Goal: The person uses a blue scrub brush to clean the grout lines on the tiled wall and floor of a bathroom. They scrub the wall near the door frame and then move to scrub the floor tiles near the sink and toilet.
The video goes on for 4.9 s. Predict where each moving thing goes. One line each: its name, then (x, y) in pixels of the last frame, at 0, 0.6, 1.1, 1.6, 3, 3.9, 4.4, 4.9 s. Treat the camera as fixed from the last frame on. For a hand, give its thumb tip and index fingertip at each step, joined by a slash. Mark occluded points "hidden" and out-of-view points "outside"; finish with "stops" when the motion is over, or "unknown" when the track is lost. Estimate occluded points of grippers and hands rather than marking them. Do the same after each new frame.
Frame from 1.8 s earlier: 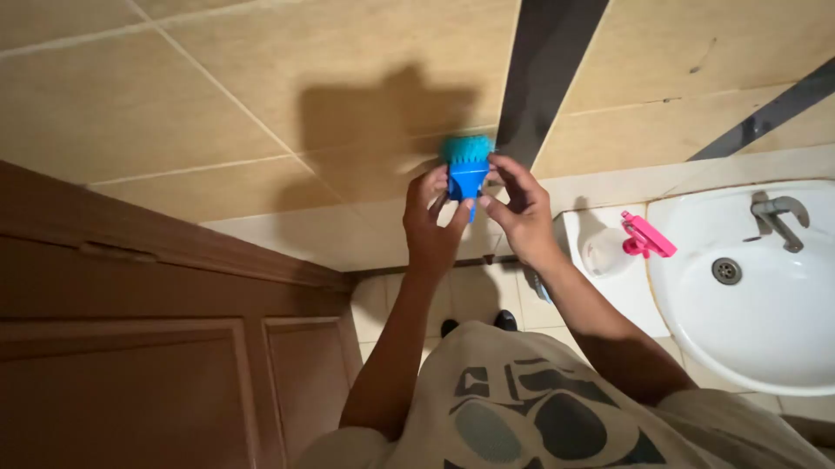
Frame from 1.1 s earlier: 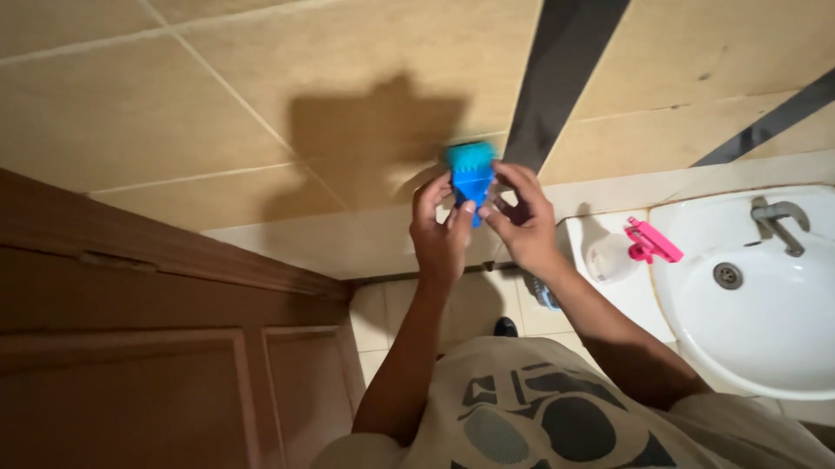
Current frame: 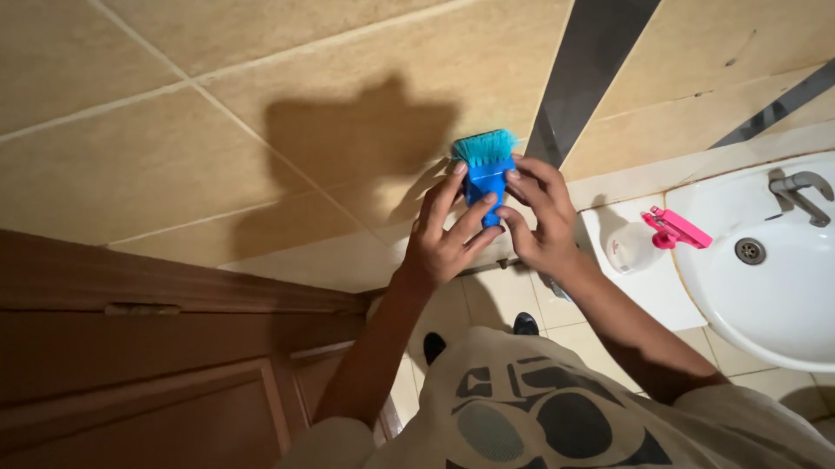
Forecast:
blue scrub brush: (487, 171) (489, 172) (488, 175) (485, 175) (486, 169) (481, 173) (479, 149) (484, 159)
left hand: (498, 226)/(493, 195) (499, 226)/(492, 204) (489, 233)/(480, 208) (483, 230)/(490, 227) (486, 229)/(490, 208) (484, 233)/(488, 212) (471, 225)/(476, 196) (481, 226)/(483, 203)
right hand: (499, 204)/(508, 173) (501, 220)/(495, 209) (493, 233)/(490, 208) (496, 229)/(495, 222) (500, 217)/(495, 220) (493, 223)/(485, 223) (487, 213)/(484, 204) (494, 215)/(492, 208)

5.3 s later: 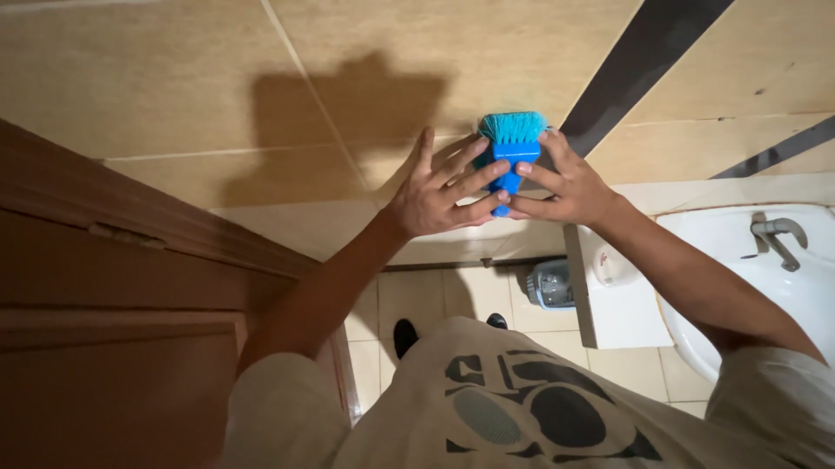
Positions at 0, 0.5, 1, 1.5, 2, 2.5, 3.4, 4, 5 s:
blue scrub brush: (511, 154) (516, 149) (519, 126) (504, 147) (496, 166) (498, 162) (493, 165) (492, 163) (501, 131)
left hand: (497, 216)/(505, 192) (501, 216)/(504, 186) (497, 193)/(518, 168) (492, 209)/(497, 183) (482, 222)/(487, 200) (483, 221)/(490, 196) (480, 220)/(484, 198) (477, 217)/(482, 196) (483, 197)/(486, 173)
right hand: (508, 207)/(509, 200) (511, 205)/(514, 199) (507, 190)/(512, 179) (502, 203)/(505, 195) (498, 214)/(497, 211) (496, 214)/(499, 206) (496, 214)/(493, 208) (492, 212)/(493, 204) (498, 198)/(499, 184)

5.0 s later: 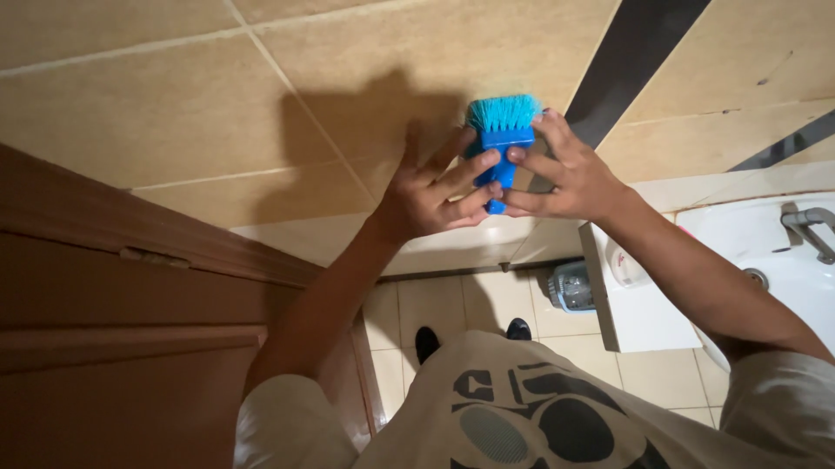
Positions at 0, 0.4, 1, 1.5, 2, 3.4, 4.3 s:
blue scrub brush: (502, 143) (502, 158) (508, 167) (507, 152) (508, 144) (520, 128) (510, 159)
left hand: (489, 207)/(489, 186) (490, 220)/(493, 196) (492, 226)/(501, 202) (495, 216)/(500, 188) (490, 213)/(502, 181) (501, 198)/(513, 167) (500, 212)/(504, 191)
right hand: (504, 208)/(504, 195) (501, 217)/(506, 204) (507, 218)/(512, 209) (507, 209)/(513, 198) (507, 206)/(511, 190) (519, 197)/(521, 182) (515, 212)/(512, 201)

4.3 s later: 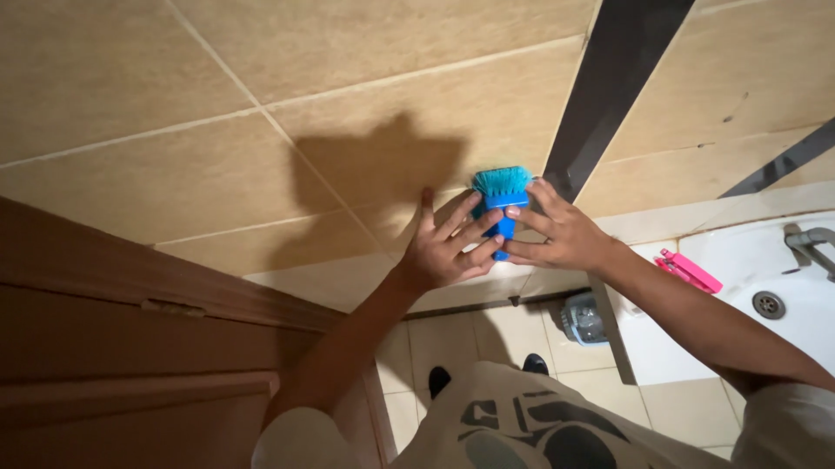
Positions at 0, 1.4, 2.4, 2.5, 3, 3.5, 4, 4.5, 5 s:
blue scrub brush: (502, 205) (387, 229) (394, 229) (401, 228) (454, 216) (497, 209) (542, 203) (563, 202) (555, 203)
left hand: (497, 255)/(497, 236) (389, 278)/(379, 262) (397, 273)/(388, 260) (404, 274)/(396, 258) (455, 266)/(448, 249) (498, 258)/(494, 241) (535, 250)/(539, 236) (556, 251)/(561, 234) (546, 250)/(552, 234)
right hand: (512, 254)/(508, 245) (402, 274)/(392, 269) (409, 278)/(400, 269) (416, 276)/(407, 266) (466, 262)/(462, 255) (509, 256)/(507, 248) (548, 248)/(548, 243) (569, 248)/(572, 239) (559, 251)/(562, 241)

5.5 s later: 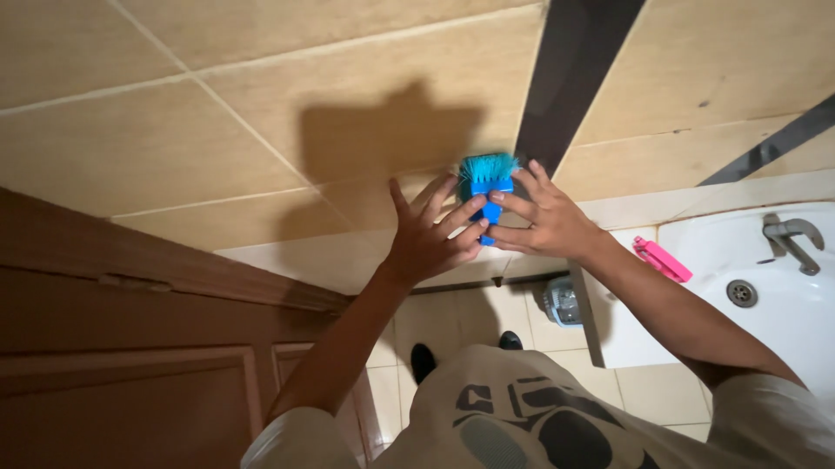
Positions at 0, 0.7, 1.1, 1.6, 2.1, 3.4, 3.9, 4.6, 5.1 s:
blue scrub brush: (489, 190) (425, 201) (402, 206) (387, 209) (391, 206) (418, 175) (422, 184) (415, 189) (420, 201)
left hand: (481, 241)/(480, 224) (426, 254)/(418, 232) (402, 248)/(389, 235) (386, 251)/(372, 236) (389, 251)/(377, 233) (399, 235)/(407, 206) (416, 238)/(385, 184) (418, 242)/(391, 201) (422, 245)/(399, 208)
right hand: (497, 239)/(494, 232) (436, 244)/(429, 238) (413, 247)/(404, 243) (397, 253)/(386, 247) (398, 251)/(390, 245) (428, 237)/(422, 209) (429, 241)/(433, 202) (428, 239)/(434, 192) (431, 238)/(443, 200)

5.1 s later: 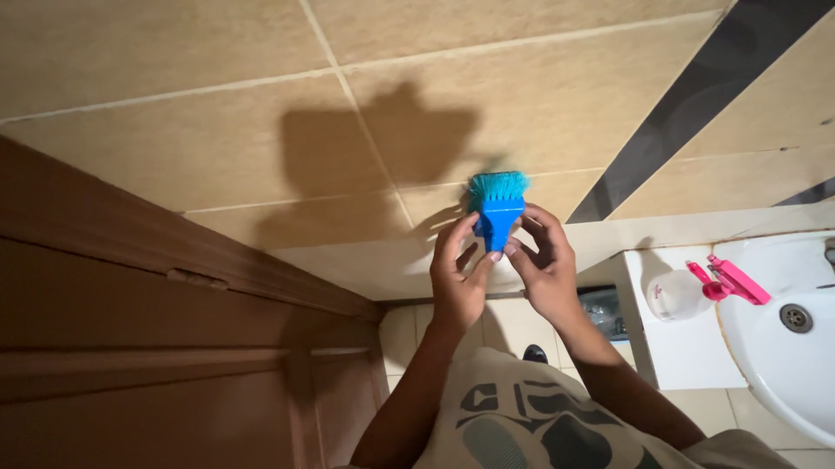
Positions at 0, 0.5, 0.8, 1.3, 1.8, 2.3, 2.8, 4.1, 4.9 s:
blue scrub brush: (497, 210) (493, 217) (493, 219) (501, 211) (510, 201) (509, 215) (510, 222) (520, 220) (564, 203)
left hand: (498, 255)/(475, 216) (493, 256)/(474, 223) (491, 257)/(472, 224) (499, 249)/(479, 217) (510, 243)/(486, 208) (510, 252)/(487, 222) (512, 255)/(487, 227) (523, 247)/(498, 220) (563, 235)/(545, 199)
right hand: (506, 248)/(521, 209) (502, 249)/(514, 216) (501, 251)/(513, 219) (512, 242)/(522, 209) (522, 235)/(534, 199) (520, 244)/(531, 210) (523, 248)/(530, 221) (532, 243)/(545, 218) (571, 238)/(589, 194)

